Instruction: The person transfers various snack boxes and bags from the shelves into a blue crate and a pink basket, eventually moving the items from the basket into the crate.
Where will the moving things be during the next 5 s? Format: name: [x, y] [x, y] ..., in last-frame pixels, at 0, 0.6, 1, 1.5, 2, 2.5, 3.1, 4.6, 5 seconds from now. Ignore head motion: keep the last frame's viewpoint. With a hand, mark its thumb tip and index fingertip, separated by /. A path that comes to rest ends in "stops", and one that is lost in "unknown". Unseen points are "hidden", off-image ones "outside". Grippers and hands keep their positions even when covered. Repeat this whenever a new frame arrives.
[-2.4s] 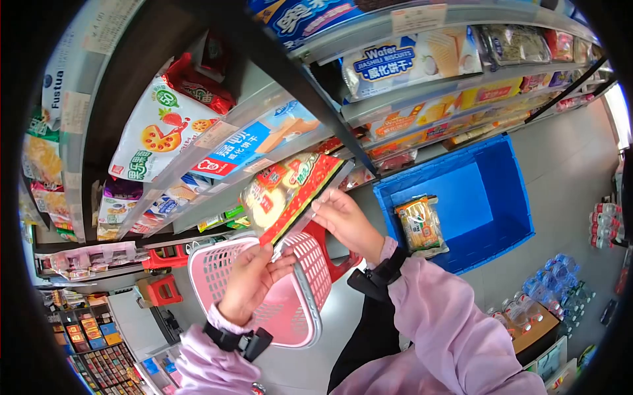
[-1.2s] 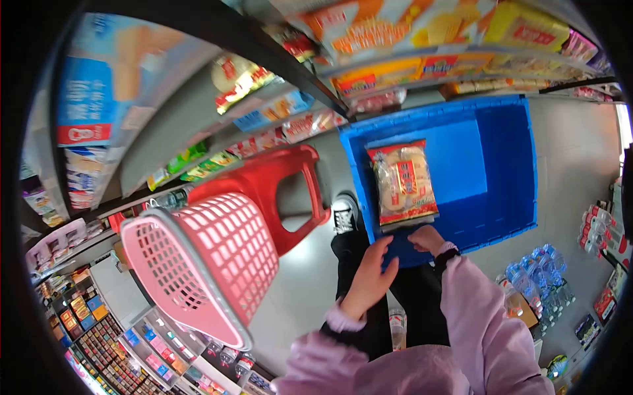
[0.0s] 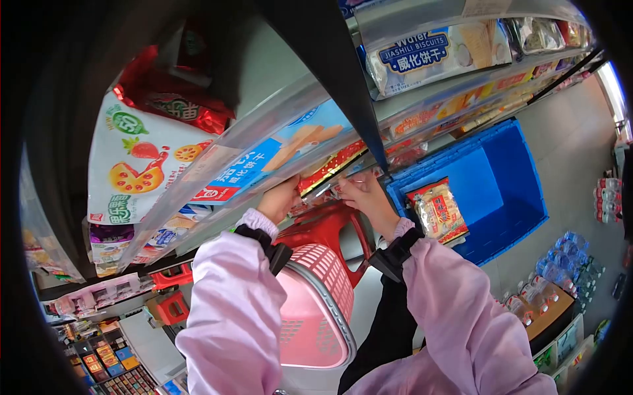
red rice cracker bag: [330, 170] [329, 233] [463, 247] [433, 213] [436, 207] stops
orange and white biscuit pack: [420, 118] [420, 118] [420, 118] [420, 118] [420, 118] [420, 118] [457, 138] [295, 282] [303, 278]
left hand: [298, 173]/[302, 168] [318, 285]/[311, 266] [453, 297]/[440, 279] [424, 241]/[418, 233] [440, 261]/[435, 245] [420, 151]/[393, 136] [453, 177]/[418, 163] [279, 291]/[273, 286] [404, 291]/[396, 268]
right hand: [344, 180]/[348, 176] [390, 261]/[377, 250] [496, 282]/[491, 274] [453, 238]/[454, 237] [446, 247]/[446, 250] [494, 125]/[498, 102] [505, 145]/[513, 122] [287, 331]/[284, 301] [523, 141]/[521, 130]

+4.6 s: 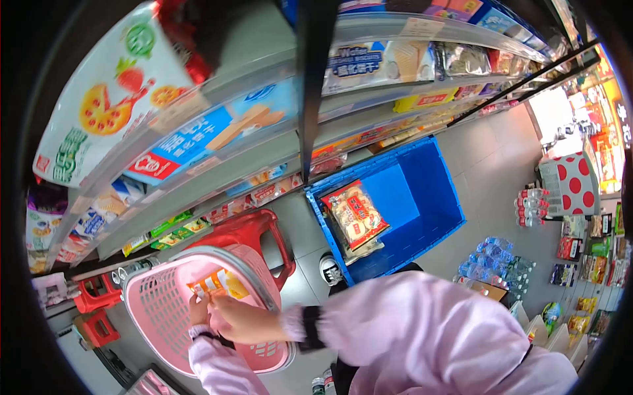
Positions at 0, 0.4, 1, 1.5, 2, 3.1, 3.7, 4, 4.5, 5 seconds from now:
yellow egg roll pack: [425, 100] [425, 100] [428, 95] [425, 226] [207, 329] [221, 276] stops
left hand: [205, 296]/[199, 291] [342, 257]/[332, 236] [427, 115]/[416, 97] [413, 272]/[387, 255] [185, 336]/[176, 325] [379, 246]/[378, 232] [399, 94]/[392, 78] [366, 71]/[359, 60] [368, 68]/[357, 59] [373, 65]/[365, 59]
right hand: [224, 325]/[216, 294] [439, 148]/[438, 140] [454, 109]/[458, 92] [468, 225]/[465, 205] [239, 346]/[229, 315] [425, 208]/[418, 197] [453, 107]/[458, 96] [425, 74]/[425, 68] [430, 73]/[428, 65] [433, 73]/[431, 65]

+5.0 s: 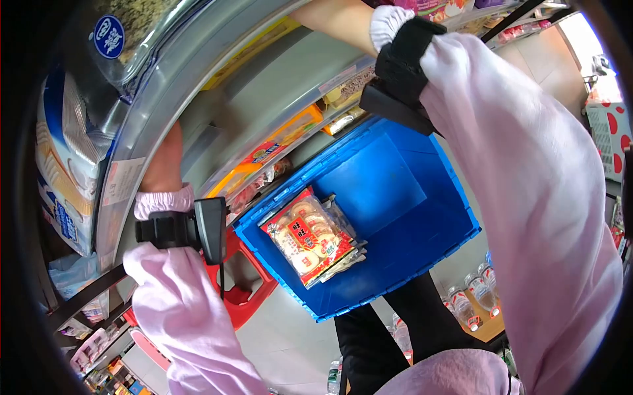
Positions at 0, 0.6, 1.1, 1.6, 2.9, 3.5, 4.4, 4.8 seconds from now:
yellow egg roll pack: [247, 51] [182, 176] [230, 389] [163, 344] hidden hidden [158, 345] [158, 345]
yellow egg roll pack: hidden hidden hidden hidden [252, 53] [199, 228] [210, 384] [157, 347]
left hand: [130, 117]/[141, 96] [152, 230]/[151, 199] outside/[191, 393] [159, 353]/[162, 346] [182, 110]/[173, 89] [176, 112]/[165, 95] outside [158, 365]/[158, 361]
right hand: [265, 10]/outside [288, 160]/[272, 115] outside [174, 367]/[166, 351] [282, 2]/outside outside outside/[236, 394] [172, 372]/[163, 356]

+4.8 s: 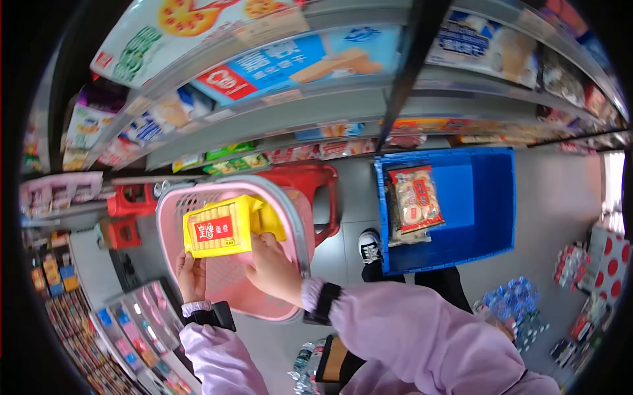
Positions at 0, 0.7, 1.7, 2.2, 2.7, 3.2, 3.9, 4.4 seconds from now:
pink strawberry cookie pack: [564, 120] [564, 120] [553, 166] [329, 311] [247, 260] [267, 254] hidden hidden
left hand: [187, 255]/[188, 249] [464, 226]/[461, 205] [535, 177]/[532, 168] [268, 318]/[267, 305] [229, 252]/[234, 251] [245, 248]/[249, 245] [522, 188]/[520, 171] [547, 108]/[543, 91]
right hand: [250, 265]/[251, 238] [516, 182]/[517, 170] [561, 189]/[568, 172] [408, 334]/[401, 295] [254, 285]/[258, 259] [319, 315]/[306, 293] [560, 179]/[563, 168] [561, 125]/[564, 122]

